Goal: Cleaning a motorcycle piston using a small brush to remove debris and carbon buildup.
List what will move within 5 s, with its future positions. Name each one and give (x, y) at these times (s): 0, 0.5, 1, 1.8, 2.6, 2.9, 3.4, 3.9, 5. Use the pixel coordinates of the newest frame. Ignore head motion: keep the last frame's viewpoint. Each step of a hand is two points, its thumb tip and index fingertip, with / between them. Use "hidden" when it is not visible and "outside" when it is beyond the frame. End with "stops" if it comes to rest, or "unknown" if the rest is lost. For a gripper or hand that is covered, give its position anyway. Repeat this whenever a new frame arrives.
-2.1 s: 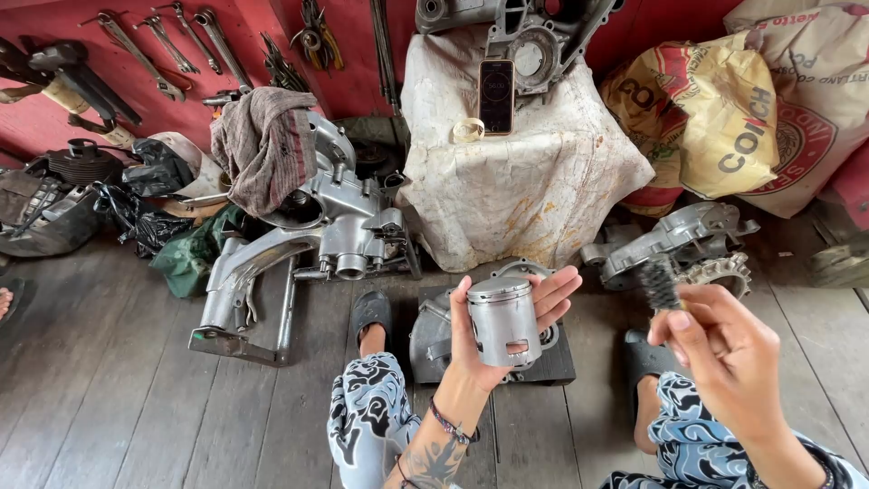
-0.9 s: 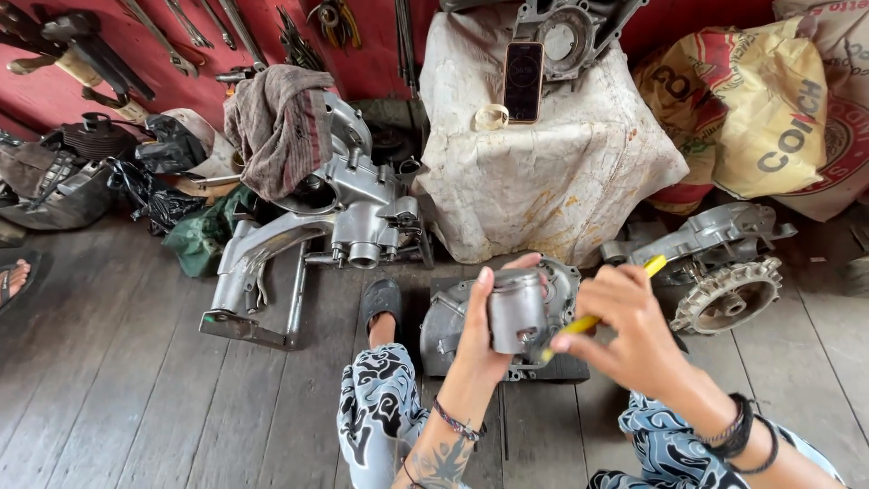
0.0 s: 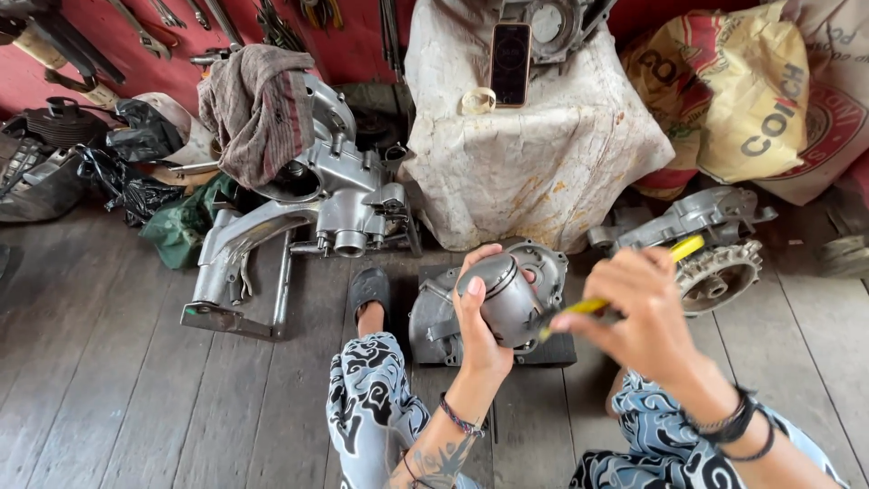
small yellow-handled wire brush: (621, 289) (621, 286) (613, 305) (618, 303) (610, 307) (622, 301) (614, 307) (617, 303) (610, 305)
left hand: (480, 281)/(497, 248) (462, 267)/(501, 246) (511, 284)/(516, 251) (519, 286)/(493, 250) (518, 283)/(487, 252) (520, 281)/(487, 251) (511, 290)/(497, 254) (501, 285)/(506, 257) (502, 279)/(508, 254)
right hand: (546, 328)/(595, 320) (563, 317)/(598, 306) (552, 343)/(590, 328) (542, 345)/(591, 331) (532, 348)/(580, 334) (539, 337)/(582, 329) (542, 346)/(592, 332) (543, 347)/(590, 330) (540, 348)/(585, 328)

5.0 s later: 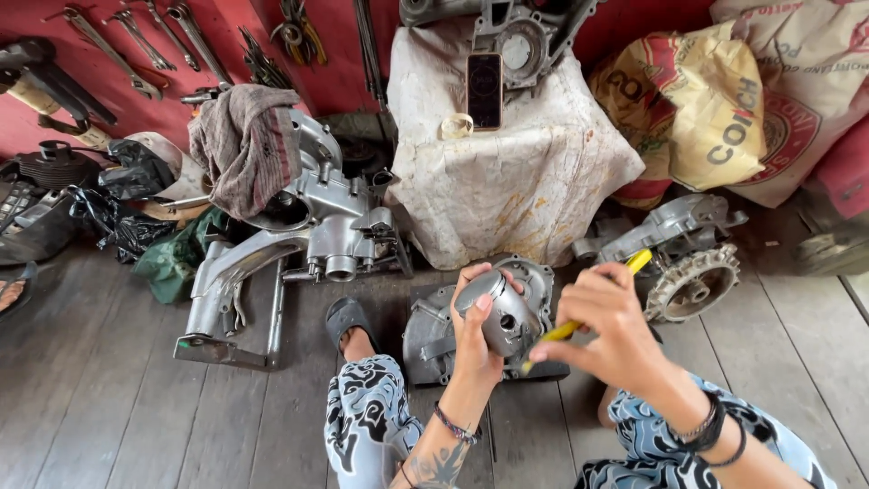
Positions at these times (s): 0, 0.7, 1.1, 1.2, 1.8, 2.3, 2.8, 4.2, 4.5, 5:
silver metal piston: (498, 314) (501, 311) (506, 308) (510, 309) (502, 306) (503, 306) (503, 305) (504, 310) (515, 297) (515, 293)
small yellow-handled wire brush: (585, 312) (606, 289) (591, 299) (596, 294) (595, 297) (593, 294) (599, 285) (593, 296) (629, 273) (583, 322)
left hand: (482, 294)/(488, 270) (509, 300)/(495, 271) (516, 299)/(502, 268) (516, 295)/(505, 269) (509, 301)/(498, 268) (509, 300)/(498, 266) (504, 297)/(495, 265) (494, 297)/(501, 269) (551, 323)/(493, 250) (529, 306)/(486, 245)
right hand: (521, 358)/(564, 336) (535, 322)/(581, 312) (524, 334)/(569, 319) (526, 328)/(574, 317) (525, 332)/(567, 326) (525, 332)/(568, 321) (533, 319)/(577, 309) (527, 325)/(565, 314) (588, 279)/(602, 287) (569, 324)/(571, 326)

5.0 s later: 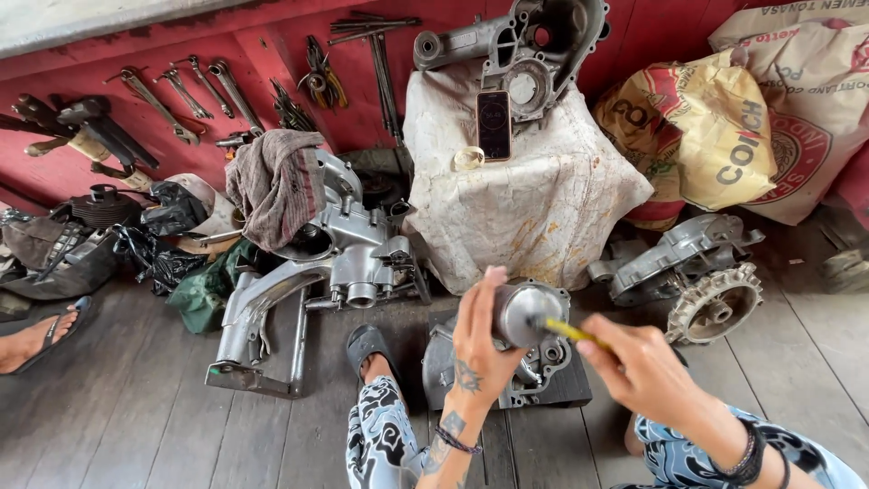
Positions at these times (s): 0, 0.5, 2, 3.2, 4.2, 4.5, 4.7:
silver metal piston: (525, 315) (530, 330) (533, 341) (547, 351) (533, 334) (541, 343) (530, 334)
small yellow-handled wire brush: (595, 342) (602, 369) (601, 346) (633, 305) (610, 326) (623, 309) (615, 323)
left hand: (540, 327)/(495, 270) (539, 328)/(522, 294) (539, 332)/(538, 304) (554, 342)/(555, 315) (544, 330)/(534, 298) (554, 339)/(544, 305) (557, 338)/(530, 298)
right hand: (581, 345)/(584, 347) (575, 367)/(584, 370) (583, 346)/(589, 343) (577, 342)/(619, 332) (560, 363)/(604, 345) (578, 335)/(608, 323) (568, 355)/(609, 339)

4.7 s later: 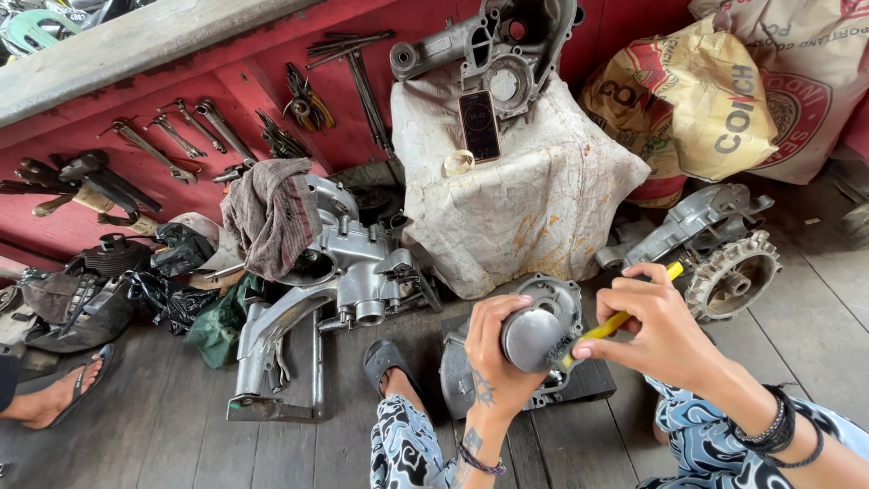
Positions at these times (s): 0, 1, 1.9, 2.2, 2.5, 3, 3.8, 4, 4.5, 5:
silver metal piston: (532, 340) (543, 338) (563, 354) (542, 334) (554, 346) (550, 344) (539, 335) stops
small yellow-handled wire brush: (621, 318) (618, 320) (640, 295) (625, 319) (628, 310) (638, 296) (624, 322) (639, 301) (630, 309) (627, 315)
left hand: (562, 340)/(527, 303) (562, 344)/(542, 305) (581, 370)/(563, 318) (550, 341)/(537, 301) (565, 357)/(558, 311) (569, 368)/(553, 313) (548, 346)/(533, 302) (561, 361)/(543, 308) (552, 353)/(537, 307) (544, 351)/(539, 305)
right hand: (576, 355)/(616, 335) (571, 361)/(614, 341) (589, 326)/(627, 313) (574, 361)/(622, 341) (572, 344)/(612, 331) (589, 320)/(622, 307) (574, 365)/(621, 346) (586, 334)/(630, 325) (578, 347)/(625, 331) (582, 357)/(624, 334)

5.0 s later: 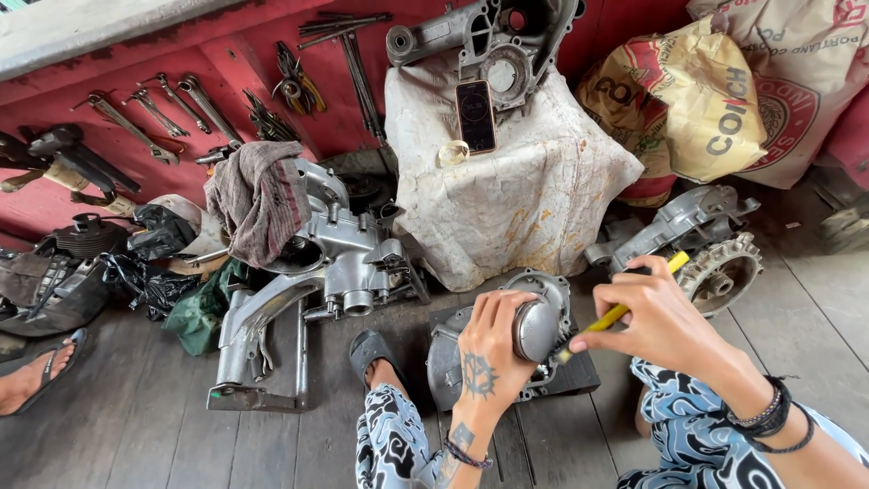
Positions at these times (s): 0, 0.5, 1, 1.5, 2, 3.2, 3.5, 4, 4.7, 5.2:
small yellow-handled wire brush: (621, 310) (609, 317) (632, 299) (629, 298) (621, 302) (620, 301) (609, 318) (606, 322) (602, 320) (620, 300)
left hand: (537, 344)/(534, 298) (544, 348)/(540, 301) (556, 349)/(543, 303) (553, 346)/(529, 302) (550, 347)/(534, 301) (544, 345)/(544, 305) (545, 342)/(541, 304) (546, 338)/(532, 300) (526, 333)/(523, 292) (551, 341)/(543, 301)
right hand: (574, 351)/(616, 329) (560, 364)/(599, 342) (579, 339)/(622, 322) (574, 337)/(619, 319) (567, 340)/(607, 323) (565, 337)/(609, 323) (558, 358)/(604, 340) (556, 359)/(603, 343) (550, 363)/(594, 340) (567, 329)/(606, 316)

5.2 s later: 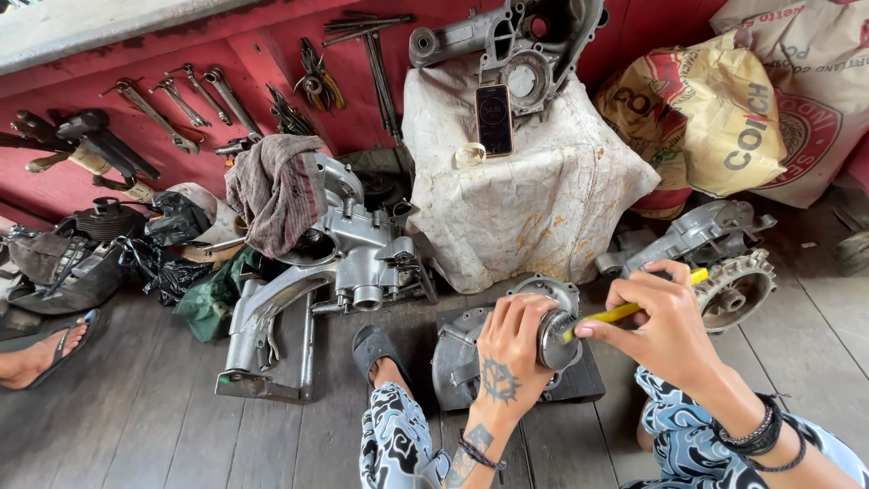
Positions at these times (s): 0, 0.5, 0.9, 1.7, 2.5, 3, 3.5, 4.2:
small yellow-handled wire brush: (633, 307) (653, 307) (626, 338) (627, 324) (638, 308) (646, 302) (625, 321) (627, 328)
left hand: (561, 344)/(556, 304) (569, 364)/(549, 301) (563, 349)/(546, 309) (572, 343)/(540, 308) (568, 344)/(551, 306) (567, 342)/(549, 300) (557, 338)/(540, 301) (556, 339)/(541, 303)
right hand: (578, 333)/(618, 323) (599, 338)/(645, 332) (578, 381)/(624, 359) (571, 365)/(621, 347) (584, 331)/(627, 326) (596, 329)/(629, 319) (575, 355)/(624, 340) (572, 365)/(619, 350)

